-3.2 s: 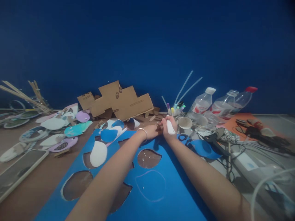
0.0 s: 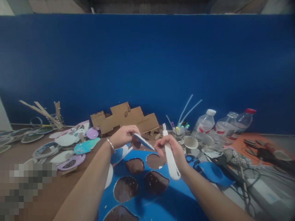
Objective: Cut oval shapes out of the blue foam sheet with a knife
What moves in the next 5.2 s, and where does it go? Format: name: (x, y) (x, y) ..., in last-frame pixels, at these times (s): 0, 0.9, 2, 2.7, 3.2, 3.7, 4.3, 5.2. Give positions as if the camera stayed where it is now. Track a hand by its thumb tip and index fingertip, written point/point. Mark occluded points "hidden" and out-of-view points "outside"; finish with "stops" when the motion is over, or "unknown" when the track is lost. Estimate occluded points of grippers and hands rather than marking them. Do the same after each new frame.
white utility knife: (170, 157) (170, 157) (171, 156) (169, 153) (174, 149) (188, 137) (205, 131) (175, 152)
oval foam cutout: (144, 142) (144, 142) (144, 149) (160, 135) (165, 132) (162, 133) (137, 114) (153, 139)
blue and white oval backing film: hidden hidden hidden (161, 134) (166, 130) (171, 131) (192, 121) hidden
left hand: (139, 139)/(140, 138) (139, 139)/(139, 139) (141, 146)/(141, 144) (162, 144)/(161, 144) (161, 138)/(163, 145) (157, 136)/(159, 143) (134, 122)/(139, 127) (154, 137)/(156, 137)
right hand: (157, 148)/(163, 145) (156, 149)/(161, 145) (155, 152)/(160, 146) (160, 143)/(166, 142) (166, 137)/(172, 138) (179, 128)/(185, 129) (195, 125)/(200, 125) (163, 143)/(168, 142)

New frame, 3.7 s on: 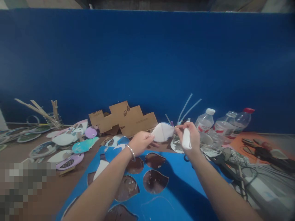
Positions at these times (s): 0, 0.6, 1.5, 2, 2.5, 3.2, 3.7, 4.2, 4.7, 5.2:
white utility knife: (187, 136) (204, 131) (174, 151) (172, 152) (173, 152) (177, 149) (168, 150) (165, 151) (168, 150) (166, 153)
oval foam cutout: (161, 133) (136, 114) (152, 139) (152, 141) (152, 141) (152, 141) (156, 133) (163, 132) (161, 134) (161, 135)
blue and white oval backing film: (170, 130) (191, 121) hidden hidden hidden hidden hidden hidden hidden hidden
left hand: (156, 135)/(158, 142) (133, 121)/(138, 126) (153, 137)/(155, 136) (155, 139)/(158, 140) (155, 141)/(158, 143) (155, 141)/(155, 140) (162, 138)/(160, 142) (158, 145)/(152, 150) (155, 141)/(156, 148) (158, 139)/(158, 147)
right hand: (178, 128)/(184, 129) (194, 125)/(199, 124) (162, 143)/(167, 142) (163, 142)/(166, 142) (163, 142)/(166, 141) (162, 140)/(167, 139) (166, 136)/(166, 138) (166, 140)/(163, 142) (161, 144)/(164, 139) (160, 147)/(162, 144)

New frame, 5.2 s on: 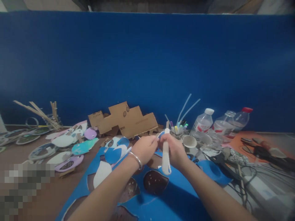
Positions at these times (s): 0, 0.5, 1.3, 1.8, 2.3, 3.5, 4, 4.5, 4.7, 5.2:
white utility knife: (166, 153) (175, 146) (194, 135) (202, 130) (170, 142) (165, 138) (154, 152) (161, 149) (173, 142) (174, 137)
oval foam cutout: (161, 136) (160, 138) (156, 132) (145, 124) (154, 129) (136, 137) (142, 145) (143, 146) (150, 149) (148, 146)
blue and white oval backing film: (162, 134) (165, 133) (172, 129) (190, 124) (162, 147) stops
left hand: (158, 139)/(158, 148) (157, 135)/(154, 145) (148, 129)/(148, 139) (137, 124)/(137, 132) (147, 133)/(145, 137) (142, 127)/(144, 130) (146, 122)/(146, 139) (147, 123)/(146, 140) (150, 128)/(149, 141) (146, 125)/(147, 139)
right hand: (160, 147)/(162, 144) (167, 137)/(170, 138) (181, 127)/(188, 127) (192, 124)/(197, 124) (167, 141)/(166, 135) (164, 142)/(160, 139) (157, 157)/(160, 158) (157, 154)/(161, 157) (158, 150)/(157, 147) (165, 143)/(166, 149)

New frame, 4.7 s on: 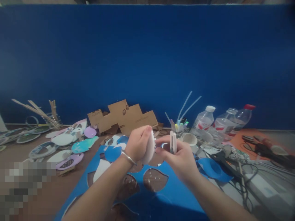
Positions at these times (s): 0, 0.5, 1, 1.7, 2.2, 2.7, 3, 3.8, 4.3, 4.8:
white utility knife: (173, 141) (174, 135) (156, 144) (155, 147) (156, 146) (156, 146) (158, 144) (160, 144) (161, 143) (162, 143)
oval foam cutout: (149, 147) (147, 144) (143, 144) (147, 146) (147, 146) (148, 147) (148, 147) (151, 150) (152, 152) (151, 152)
left hand: (149, 126)/(148, 140) (145, 123)/(146, 137) (143, 121)/(145, 138) (147, 122)/(149, 139) (146, 123)/(148, 140) (148, 124)/(148, 140) (148, 124)/(148, 141) (150, 128)/(150, 143) stops
right hand: (158, 149)/(156, 145) (165, 141)/(165, 147) (159, 150)/(158, 147) (158, 152)/(162, 153) (158, 151)/(162, 153) (159, 150)/(162, 151) (161, 149)/(162, 149) (164, 148)/(166, 151) (165, 148)/(164, 148) (166, 147)/(166, 148)

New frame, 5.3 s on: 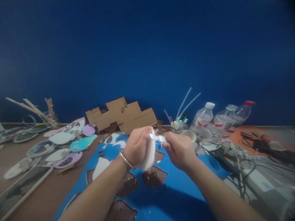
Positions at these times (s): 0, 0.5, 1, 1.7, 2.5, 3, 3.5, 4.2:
white utility knife: (161, 139) (162, 136) (172, 129) (176, 128) (169, 135) (178, 131) (163, 141) (164, 136)
oval foam cutout: (149, 150) (150, 151) (147, 145) (151, 143) (151, 137) (148, 129) (141, 128) (141, 128)
left hand: (150, 126)/(149, 142) (150, 127)/(151, 143) (146, 123)/(149, 139) (150, 127)/(148, 139) (153, 128)/(151, 127) (148, 129)/(145, 124) (142, 118)/(142, 116) (143, 119)/(140, 111)
right hand: (164, 144)/(164, 145) (164, 141)/(166, 143) (172, 135)/(167, 137) (163, 134)/(164, 140) (156, 137)/(156, 136) (163, 132)/(163, 131) (157, 144)/(156, 143) (165, 133)/(161, 139)

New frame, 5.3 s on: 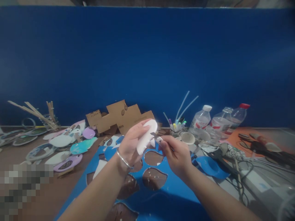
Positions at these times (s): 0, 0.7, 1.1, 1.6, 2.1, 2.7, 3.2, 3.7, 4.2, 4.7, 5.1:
white utility knife: (159, 140) (159, 140) (158, 140) (157, 141) (157, 141) (155, 142) (154, 144) (153, 145) (153, 146) stops
right hand: (162, 142)/(158, 145) (162, 143)/(158, 146) (161, 143)/(157, 146) (161, 143)/(158, 148) (160, 145)/(157, 147) (159, 145)/(155, 148) (159, 146)/(156, 152) (157, 147)/(156, 156) (157, 148)/(155, 155) (156, 149)/(154, 155) (155, 150)/(152, 155)

